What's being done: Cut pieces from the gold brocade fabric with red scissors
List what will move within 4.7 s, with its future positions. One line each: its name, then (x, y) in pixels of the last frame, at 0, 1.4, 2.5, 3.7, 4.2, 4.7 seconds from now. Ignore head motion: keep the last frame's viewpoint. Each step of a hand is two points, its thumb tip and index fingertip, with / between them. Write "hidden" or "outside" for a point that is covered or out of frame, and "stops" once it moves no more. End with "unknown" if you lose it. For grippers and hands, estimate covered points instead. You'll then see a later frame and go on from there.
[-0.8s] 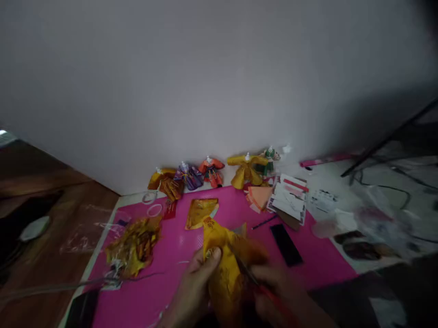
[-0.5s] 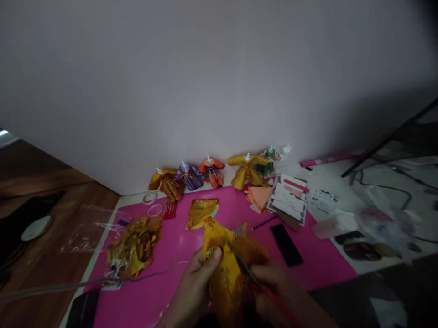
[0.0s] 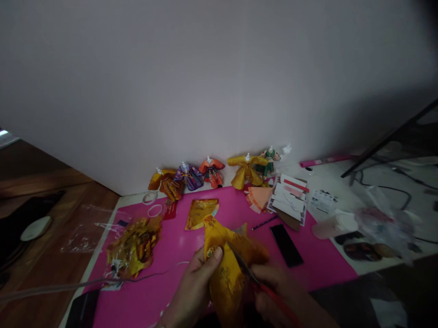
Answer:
red-handled scissors: (259, 285) (259, 280) (255, 259) (261, 240) (259, 247) (257, 253)
left hand: (223, 250)/(230, 253) (225, 242)/(231, 244) (215, 230)/(220, 230) (232, 247)/(237, 236) (227, 239)/(227, 230) (226, 234)/(228, 238)
right hand: (247, 299)/(251, 309) (254, 287)/(243, 300) (253, 261)/(245, 245) (244, 243)/(243, 232) unknown

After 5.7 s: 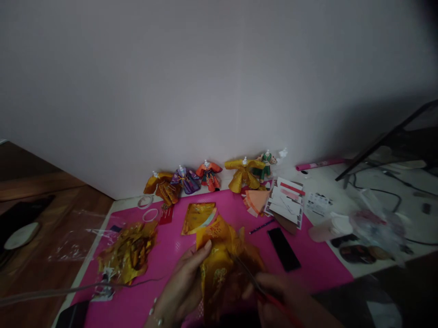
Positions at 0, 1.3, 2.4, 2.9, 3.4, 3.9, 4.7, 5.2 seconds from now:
left hand: (215, 243)/(220, 243) (227, 251)/(232, 250) (226, 254)/(230, 251) (224, 252)/(229, 248) (223, 249)/(230, 245) (222, 249)/(229, 247) (224, 253)/(229, 250) (225, 255)/(231, 253)

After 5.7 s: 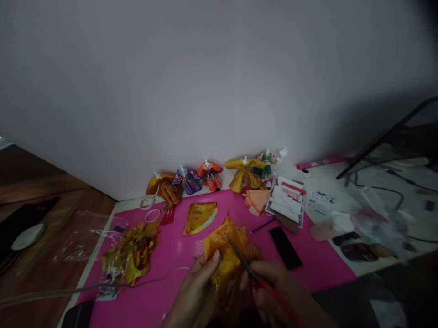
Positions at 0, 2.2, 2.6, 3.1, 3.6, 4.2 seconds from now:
gold brocade fabric: (229, 257) (227, 260) (231, 270) (236, 262) (232, 264) (230, 256)
red-handled scissors: (255, 277) (265, 255) (249, 250) (252, 248) (258, 251) (253, 249)
left hand: (224, 253)/(232, 251) (223, 236)/(228, 238) (236, 253)/(240, 251) (234, 272)/(234, 268) (213, 266)/(212, 263) (217, 239)/(215, 235)
right hand: (249, 293)/(243, 297) (261, 257)/(246, 254) (236, 253)/(232, 258) (241, 250)/(246, 263) (249, 245)/(248, 253) (246, 241)/(243, 248)

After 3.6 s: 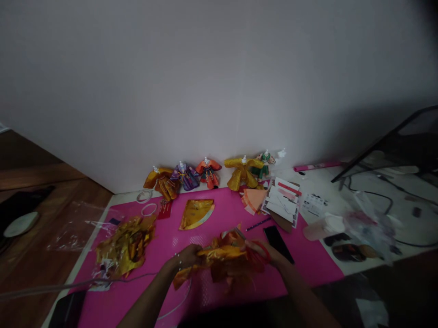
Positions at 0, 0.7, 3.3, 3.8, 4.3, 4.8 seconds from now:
gold brocade fabric: (226, 259) (224, 252) (228, 256) (228, 256) (225, 255) (222, 248)
red-handled scissors: (252, 247) (248, 245) hidden (256, 249) (272, 243) (264, 263)
left hand: (207, 260)/(207, 258) (212, 234)/(211, 231) (233, 249)/(232, 241) (230, 245)/(230, 240) (220, 234)/(225, 234) (217, 232)/(219, 229)

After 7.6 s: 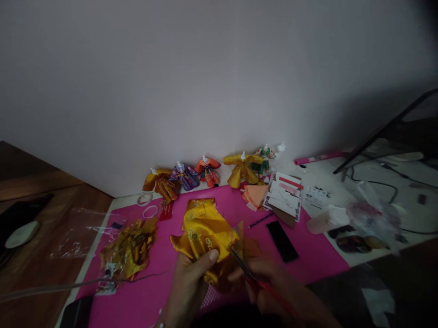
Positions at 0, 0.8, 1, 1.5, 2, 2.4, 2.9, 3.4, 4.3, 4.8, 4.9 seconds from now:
left hand: (221, 248)/(214, 236) (214, 246)/(211, 236) (214, 244)/(210, 241) (216, 247)/(216, 245) (216, 250)/(219, 240) (216, 250)/(219, 242) (216, 251)/(213, 247) (216, 251)/(213, 229) (217, 252)/(214, 236) (217, 253)/(216, 236) (218, 255)/(218, 238)
right hand: (248, 305)/(232, 279) (241, 297)/(228, 294) (239, 299)/(226, 295) (239, 302)/(226, 286) (235, 309)/(223, 292) (239, 310)/(222, 293) (255, 302)/(228, 300) (266, 304)/(231, 304) (244, 307)/(232, 308) (240, 301)/(231, 300) (240, 302)/(234, 302)

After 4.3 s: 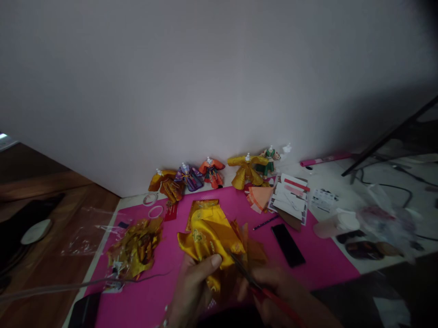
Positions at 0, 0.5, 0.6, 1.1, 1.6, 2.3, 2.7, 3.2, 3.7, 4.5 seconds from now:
gold brocade fabric: (216, 244) (216, 244) (216, 244) (219, 245) (219, 246) (218, 245) (217, 245) (218, 247) (221, 251) (221, 251)
left hand: (224, 255)/(221, 238) (224, 256)/(223, 239) (225, 258)/(224, 241) (234, 265)/(235, 255) (236, 263)/(240, 258) (232, 261)/(236, 258) (232, 264)/(239, 262) (233, 268)/(238, 266) (238, 276)/(238, 283) (237, 279)/(243, 283)
right hand: (252, 313)/(240, 313) (247, 306)/(238, 304) (247, 307)/(240, 306) (259, 309)/(241, 294) (275, 305)/(238, 299) (268, 309)/(242, 307) (274, 310)/(240, 310) (258, 307)/(237, 297) unknown

